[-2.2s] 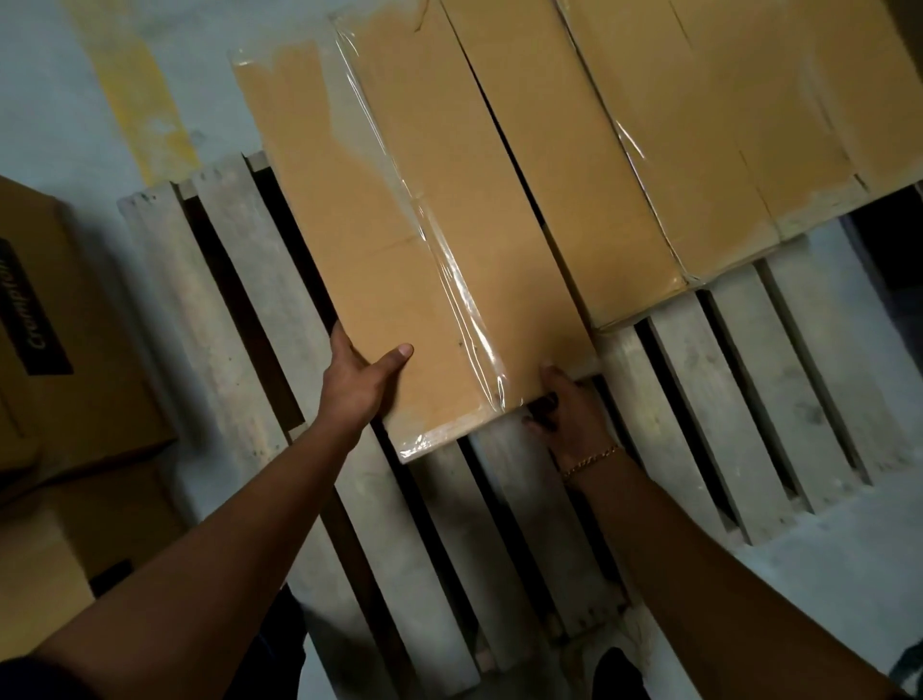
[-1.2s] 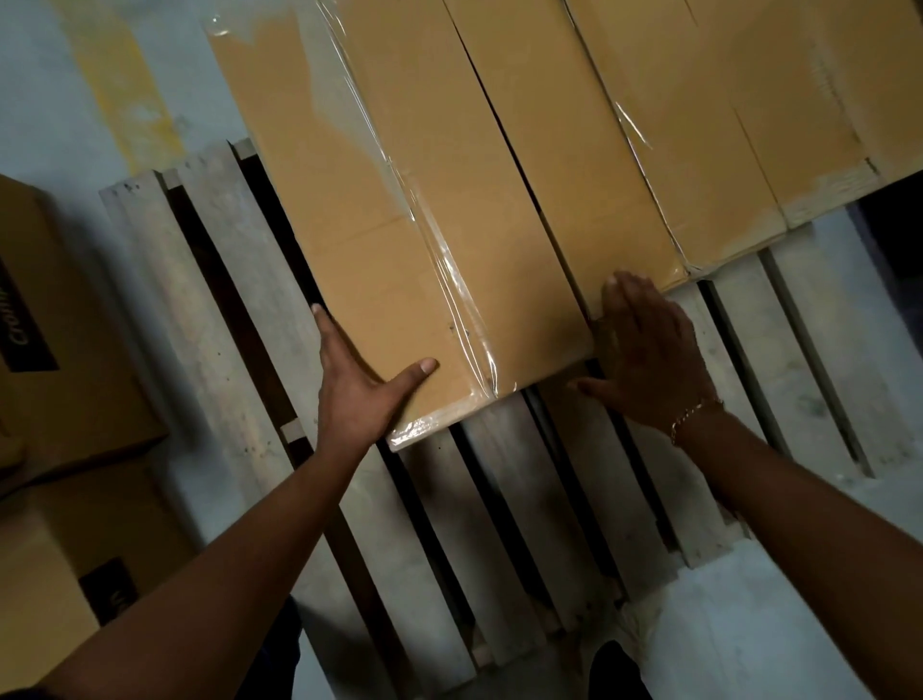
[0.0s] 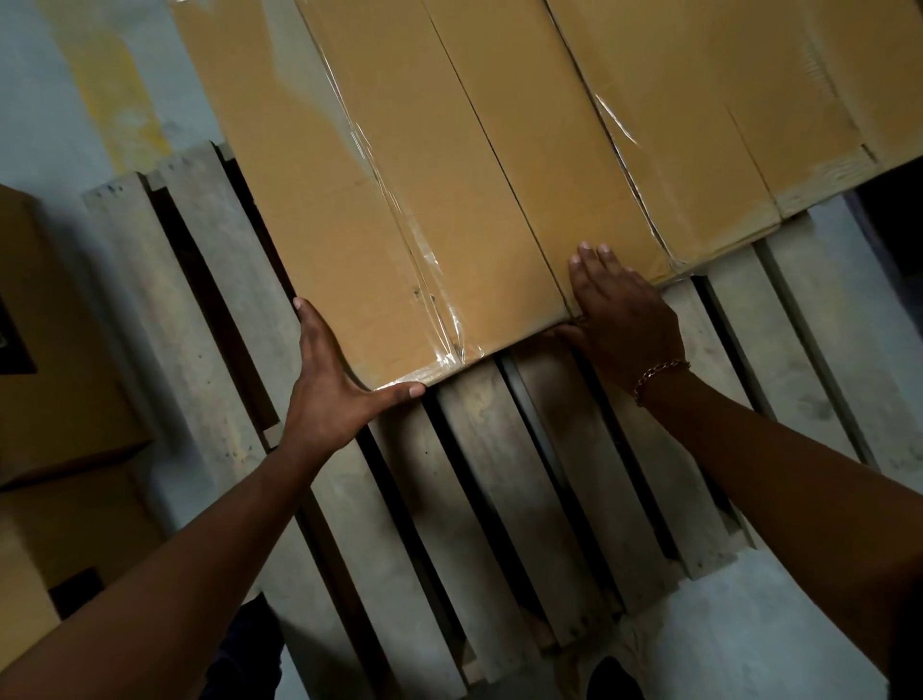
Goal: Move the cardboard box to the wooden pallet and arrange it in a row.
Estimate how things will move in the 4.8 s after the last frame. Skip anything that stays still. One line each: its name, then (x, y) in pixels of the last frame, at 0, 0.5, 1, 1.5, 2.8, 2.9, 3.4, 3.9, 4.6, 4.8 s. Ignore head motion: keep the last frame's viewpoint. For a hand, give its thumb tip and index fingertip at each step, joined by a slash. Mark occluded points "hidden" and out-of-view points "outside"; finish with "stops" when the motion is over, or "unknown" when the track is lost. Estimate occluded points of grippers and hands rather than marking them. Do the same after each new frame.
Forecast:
cardboard box with clear tape and gray patch: (378, 166) (377, 176) (379, 179) (382, 181) (399, 170) stops
cardboard box with yellowish tape: (50, 563) (50, 563) (50, 563) (50, 563) (50, 563) (50, 563) (50, 563) (50, 563) (113, 582) (120, 583)
left hand: (422, 386)/(297, 291) (388, 346)/(297, 295) (389, 351)/(315, 299) (389, 358)/(317, 303) (146, 516)/(55, 410) (100, 633)/(10, 507) outside outside outside outside
right hand: (556, 330)/(579, 259) (543, 334)/(585, 241) (543, 331)/(586, 242) (547, 341)/(584, 245) (352, 483)/(457, 317) (330, 579)/(432, 379) outside outside outside outside

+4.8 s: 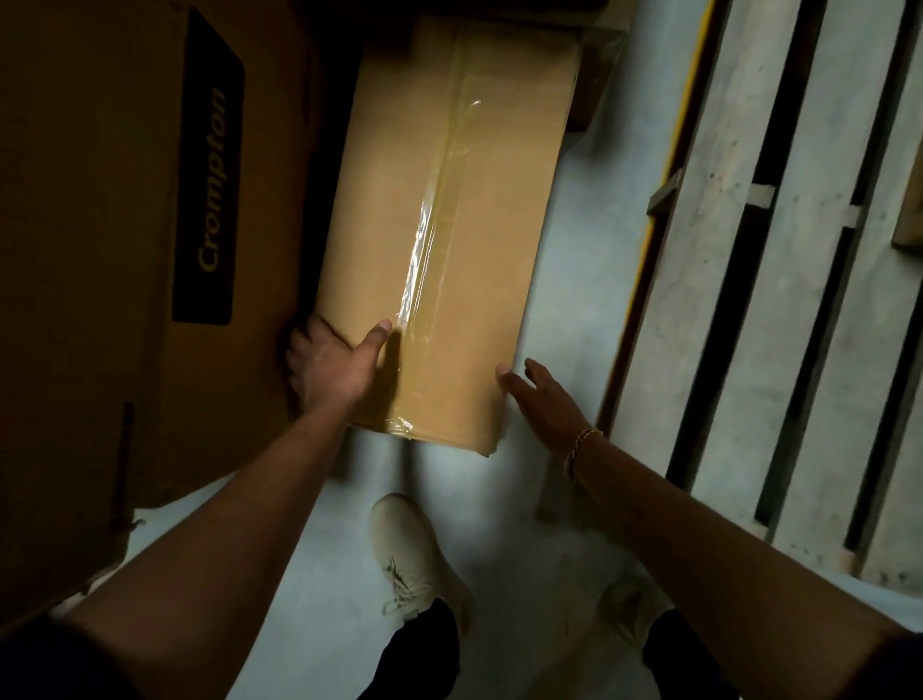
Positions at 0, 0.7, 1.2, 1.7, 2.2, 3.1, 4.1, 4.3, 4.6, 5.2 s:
cardboard box with yellowish tape: (433, 238) (455, 269) (571, 306) (802, 218) (876, 35) (892, 15) outside outside outside outside
left hand: (384, 322)/(314, 316) (394, 375)/(367, 347) (526, 468)/(472, 419) outside/(799, 321) outside/(837, 62) (872, 253)/(799, 81) (825, 209)/(844, 29) (827, 209)/(848, 34) (873, 199)/(846, 32) (882, 169)/(860, 4)
right hand: (499, 362)/(525, 356) (508, 368)/(531, 345) (725, 469)/(733, 426) outside outside outside outside outside outside outside

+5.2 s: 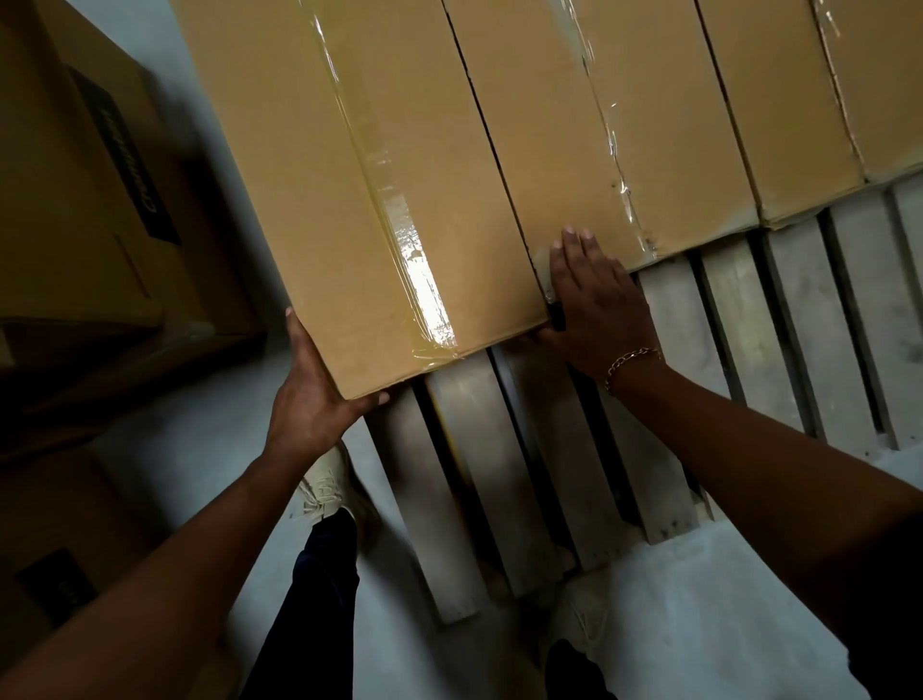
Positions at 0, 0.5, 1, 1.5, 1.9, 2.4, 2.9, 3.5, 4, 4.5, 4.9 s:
cardboard box with yellowish tape: (369, 170) (371, 169) (366, 160) (362, 154) (368, 153) (364, 145) stops
left hand: (390, 393)/(290, 303) (387, 386)/(284, 295) (382, 375)/(279, 282) (383, 351)/(272, 281) (372, 342)/(286, 269) (374, 346)/(270, 269) (324, 367)/(193, 275) unknown
right hand: (539, 335)/(561, 244) (526, 328)/(553, 225) (528, 313)/(551, 227) (500, 311)/(559, 220) (503, 305)/(559, 219) (506, 305)/(563, 220) (537, 311)/(598, 208) unknown

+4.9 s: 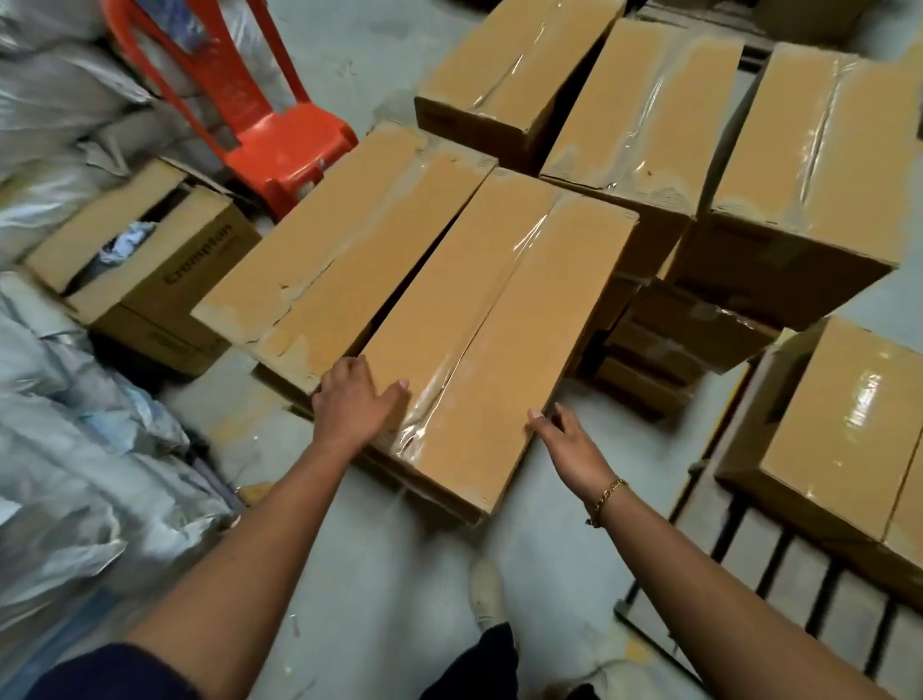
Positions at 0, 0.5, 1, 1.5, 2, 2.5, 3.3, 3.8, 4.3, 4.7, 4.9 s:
cardboard box with scuffed end: (483, 325) (481, 326) (542, 382) (768, 528) outside outside outside outside outside outside outside
left hand: (403, 377)/(361, 357) (405, 354)/(364, 348) (478, 446)/(446, 413) (725, 627)/(673, 553) outside outside outside outside outside outside outside
right hand: (533, 407)/(555, 398) (518, 410)/(533, 407) (600, 461)/(623, 448) outside/(901, 691) outside outside outside outside outside outside outside

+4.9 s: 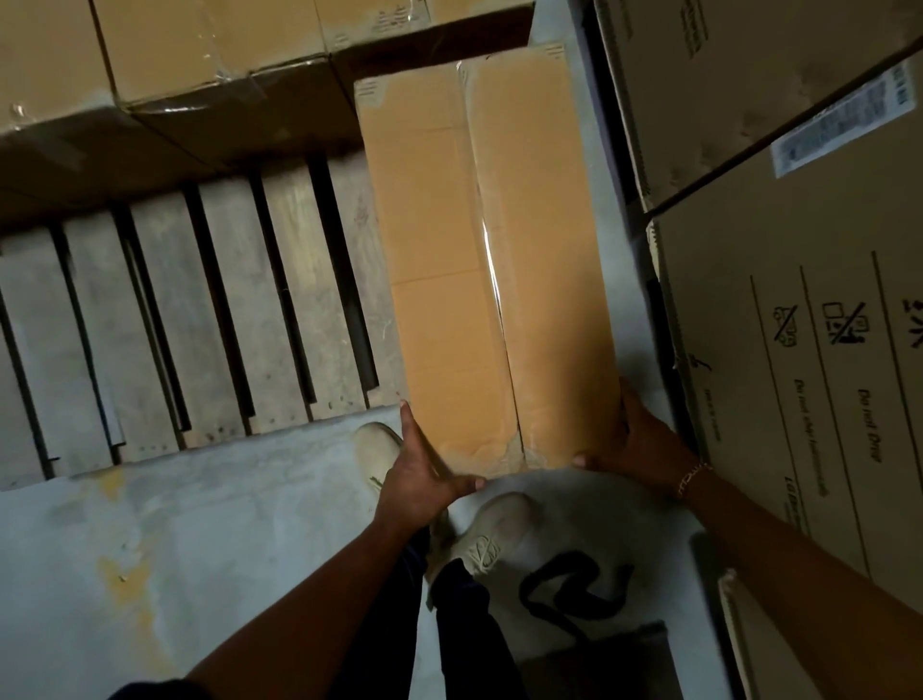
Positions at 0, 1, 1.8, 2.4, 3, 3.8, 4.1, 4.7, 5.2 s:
cardboard box with scuffed end: (490, 260) (480, 223) (484, 236) (482, 232) (484, 229) (497, 230) (500, 229) (508, 236) (508, 236)
left hand: (494, 482)/(405, 394) (497, 454)/(414, 375) (488, 460)/(420, 376) (480, 460)/(422, 379) (486, 457)/(414, 373) (470, 455)/(402, 358) (468, 452)/(395, 353) (356, 433)/(270, 328) unknown
right hand: (574, 463)/(608, 374) (583, 434)/(617, 332) (581, 440)/(611, 343) (580, 440)/(609, 341) (581, 437)/(612, 340) (586, 432)/(615, 328) (584, 432)/(626, 326) (582, 403)/(647, 286) unknown

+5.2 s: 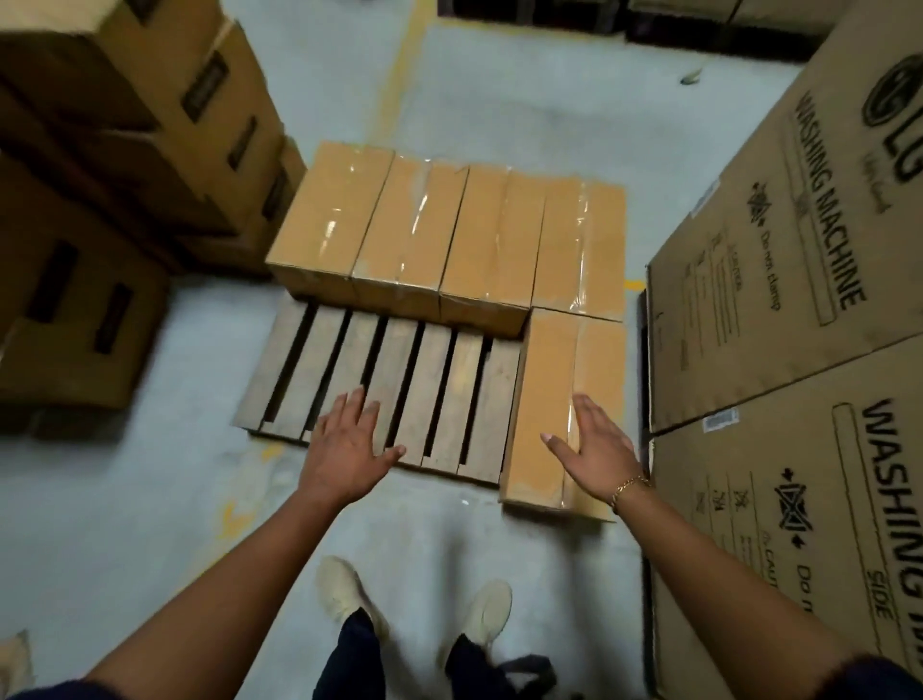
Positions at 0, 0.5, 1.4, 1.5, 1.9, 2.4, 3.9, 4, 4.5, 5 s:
cardboard box with clear taped seam: (17, 238) (17, 238) (17, 238) (17, 238) (17, 238) (17, 238) (30, 270) (39, 274) (163, 319) (295, 404)
left hand: (403, 438)/(373, 393) (156, 460)/(126, 407) outside outside outside outside outside outside outside (140, 392)/(157, 388)
right hand: (546, 430)/(576, 390) (289, 379)/(336, 331) outside outside outside outside outside outside (23, 335)/(72, 348) (211, 436)/(253, 448)

